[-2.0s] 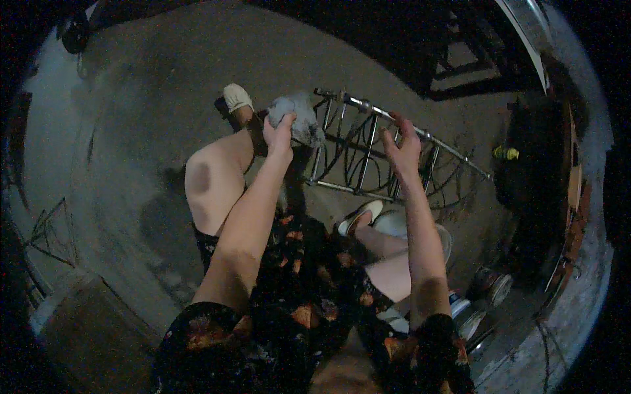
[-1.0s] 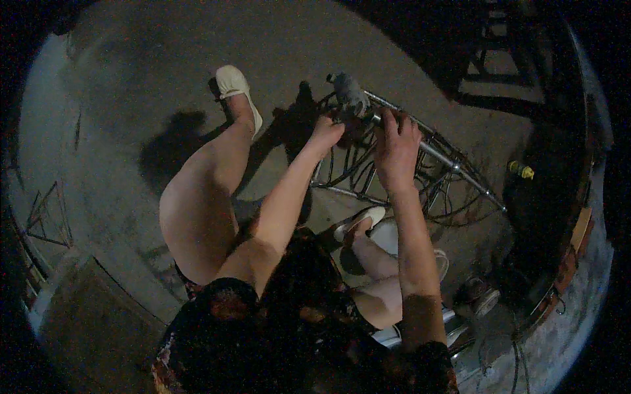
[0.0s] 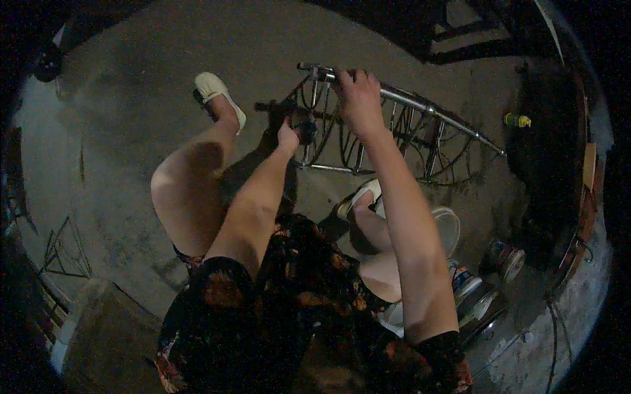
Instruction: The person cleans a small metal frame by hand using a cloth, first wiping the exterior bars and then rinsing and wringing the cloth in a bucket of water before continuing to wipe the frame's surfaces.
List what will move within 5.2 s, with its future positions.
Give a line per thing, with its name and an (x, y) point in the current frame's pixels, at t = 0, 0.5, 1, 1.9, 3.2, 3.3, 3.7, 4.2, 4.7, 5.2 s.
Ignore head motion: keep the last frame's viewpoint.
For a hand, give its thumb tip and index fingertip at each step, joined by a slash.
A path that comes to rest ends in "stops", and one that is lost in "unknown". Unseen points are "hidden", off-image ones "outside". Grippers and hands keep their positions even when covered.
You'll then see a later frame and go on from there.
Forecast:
chrome metal tiered rack frame: (396, 130) (400, 140) (395, 130) (407, 131) (409, 140) (399, 136) (402, 129) (428, 123) (424, 160) (409, 153)
grey cleaning cloth: (305, 131) (306, 150) (304, 125) (304, 133) (317, 184) (312, 191) (311, 189) (384, 159) (383, 154) (341, 161)
left hand: (301, 127)/(297, 118) (301, 151)/(300, 142) (301, 125)/(293, 119) (300, 125)/(307, 125) (329, 168)/(311, 150) (318, 142)/(303, 131) (322, 121)/(309, 121) (366, 81)/(343, 95) (333, 116)/(319, 124) (305, 180)/(299, 175)
right hand: (343, 87)/(342, 71) (347, 91)/(342, 68) (339, 92)/(334, 69) (350, 62)/(349, 46) (335, 175)/(323, 174) (335, 179)/(320, 175) (330, 191)/(318, 181) (406, 169)/(396, 157) (404, 154)/(399, 147) (357, 153)/(364, 155)

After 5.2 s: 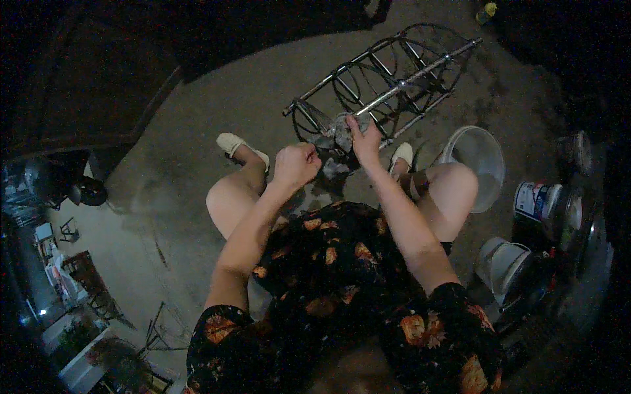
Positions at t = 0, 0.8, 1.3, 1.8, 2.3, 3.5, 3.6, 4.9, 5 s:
chrome metal tiered rack frame: (383, 91) (378, 95) (403, 82) (410, 77) (404, 79) (396, 82) stops
grey cleaning cloth: (343, 134) (371, 143) (368, 128) (389, 93) (443, 63) (421, 112) (416, 120) (392, 121) (393, 120)
left hand: (313, 157)/(307, 156) (312, 176)/(316, 168) (342, 123)/(337, 117) (349, 130)/(341, 122) (338, 128)/(332, 121) (316, 127)/(313, 119) (317, 126)/(313, 118) (335, 121)/(326, 116) (335, 121)/(326, 116)
right hand: (347, 119)/(361, 120) (386, 126)/(388, 134) (366, 129)/(382, 116) (388, 107)/(400, 87) (440, 66)/(450, 63) (422, 115)/(428, 120) (420, 121)/(424, 125) (382, 129)/(392, 129) (382, 125)/(392, 125)

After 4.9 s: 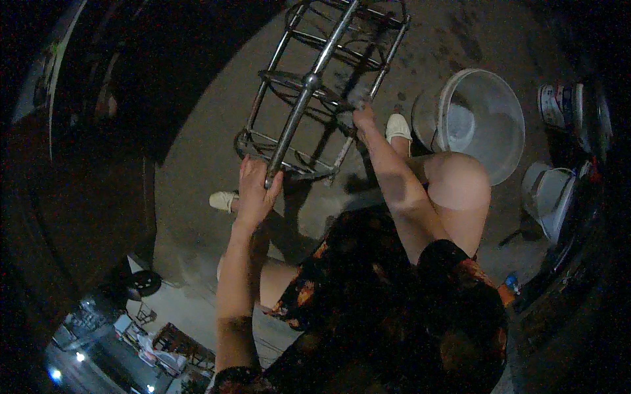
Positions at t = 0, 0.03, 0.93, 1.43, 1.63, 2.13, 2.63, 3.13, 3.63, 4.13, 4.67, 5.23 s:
chrome metal tiered rack frame: (320, 79) (322, 76) (316, 91) (315, 87) (311, 91) (310, 94) (312, 89) (320, 90) (314, 84) (309, 75) (314, 78) (335, 59)
grey cleaning cloth: (358, 97) (356, 95) (323, 163) (311, 168) (293, 164) (337, 160) (287, 163) (330, 156) (315, 163) (315, 164) (411, 81) (563, 127)
left hand: (279, 172)/(268, 173) (279, 172)/(267, 173) (271, 167)/(270, 169) (268, 166)/(267, 168) (267, 167)/(265, 172) (270, 167)/(268, 171) (265, 165)/(264, 159) (270, 166)/(270, 155) (266, 165)/(264, 152) (274, 169)/(264, 162) (257, 124)/(264, 126) (403, 104)/(518, 118)
right hand: (352, 113)/(363, 104) (348, 110)/(360, 101) (308, 183)/(315, 161) (302, 182)/(303, 160) (287, 187)/(289, 160) (334, 184)/(335, 169) (285, 191)/(287, 162) (332, 176)/(335, 163) (308, 179)/(310, 159) (315, 177)/(315, 168) (478, 128)/(486, 130) (583, 139)/(578, 128)

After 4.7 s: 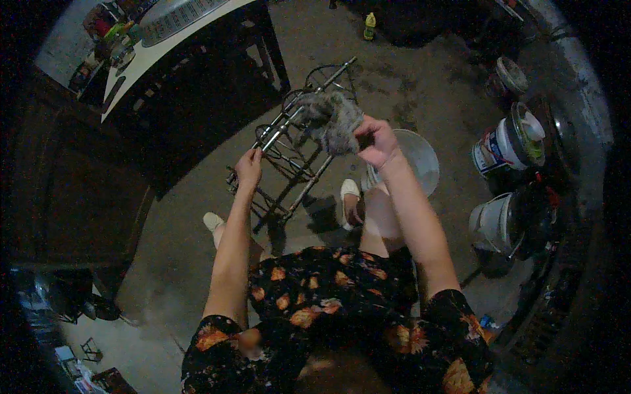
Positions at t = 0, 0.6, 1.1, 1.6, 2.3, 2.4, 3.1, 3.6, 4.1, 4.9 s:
chrome metal tiered rack frame: (294, 143) (308, 134) stops
grey cleaning cloth: (332, 120) (435, 127) (394, 180) (391, 179) (386, 182) (383, 184) (385, 174) (384, 192) (378, 180) (392, 178)
left hand: (259, 149)/(261, 155) (319, 115)/(365, 111) (335, 115)/(355, 114) (375, 143)/(384, 148) (378, 157)/(384, 166) (376, 160)/(384, 172) (382, 165)/(386, 168) (366, 179)/(369, 186) (375, 170)/(374, 181) (385, 172)/(383, 173)
right hand: (358, 128)/(362, 128) (450, 124)/(443, 120) (429, 144)/(429, 146) (403, 191)/(403, 189) (373, 201)/(373, 190) (374, 198)/(374, 188) (390, 177)/(393, 176) (376, 191)/(377, 182) (373, 191)/(373, 184) (402, 177)/(400, 177)

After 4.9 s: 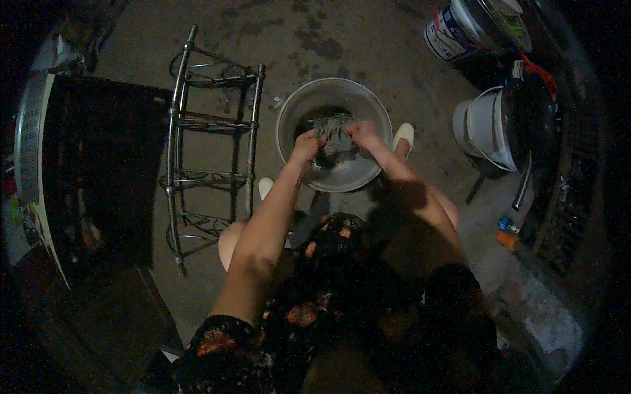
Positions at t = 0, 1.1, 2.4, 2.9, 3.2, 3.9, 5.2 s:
grey cleaning cloth: (335, 136) (330, 138) (334, 141) (349, 134) (342, 141) (332, 145) (332, 151)
left hand: (322, 136)/(323, 133) (304, 121)/(297, 123) (336, 113)/(327, 132) (351, 105)/(355, 128) (330, 116)/(330, 123) (322, 131)/(330, 142) (320, 138)/(331, 143)
right hand: (348, 131)/(345, 131) (354, 130)/(343, 115) (346, 134)/(342, 136) (338, 148)/(328, 137) (345, 124)/(351, 118) (333, 159)/(329, 154) (327, 163)/(322, 151)

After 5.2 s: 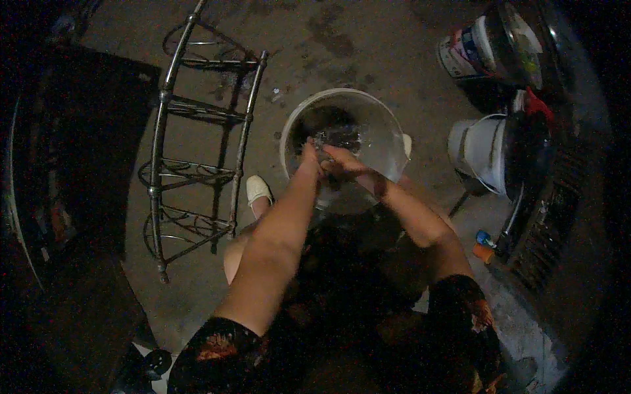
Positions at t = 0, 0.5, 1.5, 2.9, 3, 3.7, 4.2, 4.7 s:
grey cleaning cloth: (326, 153) (319, 139) (344, 132) (338, 133) (338, 134) (323, 143) (317, 152) (322, 145)
left hand: (314, 137)/(325, 144) (305, 127)/(315, 127) (372, 121)/(361, 102) (333, 99)/(345, 109) (330, 94)/(341, 103) (303, 145)/(304, 148) (301, 128)/(319, 140) (306, 137)/(316, 134)
right hand: (323, 169)/(318, 154) (312, 143)/(318, 135) (347, 162)/(345, 142) (372, 137)/(367, 135) (378, 135)/(372, 132) (333, 142)/(340, 125) (318, 166)/(312, 148) (325, 125)/(333, 129)

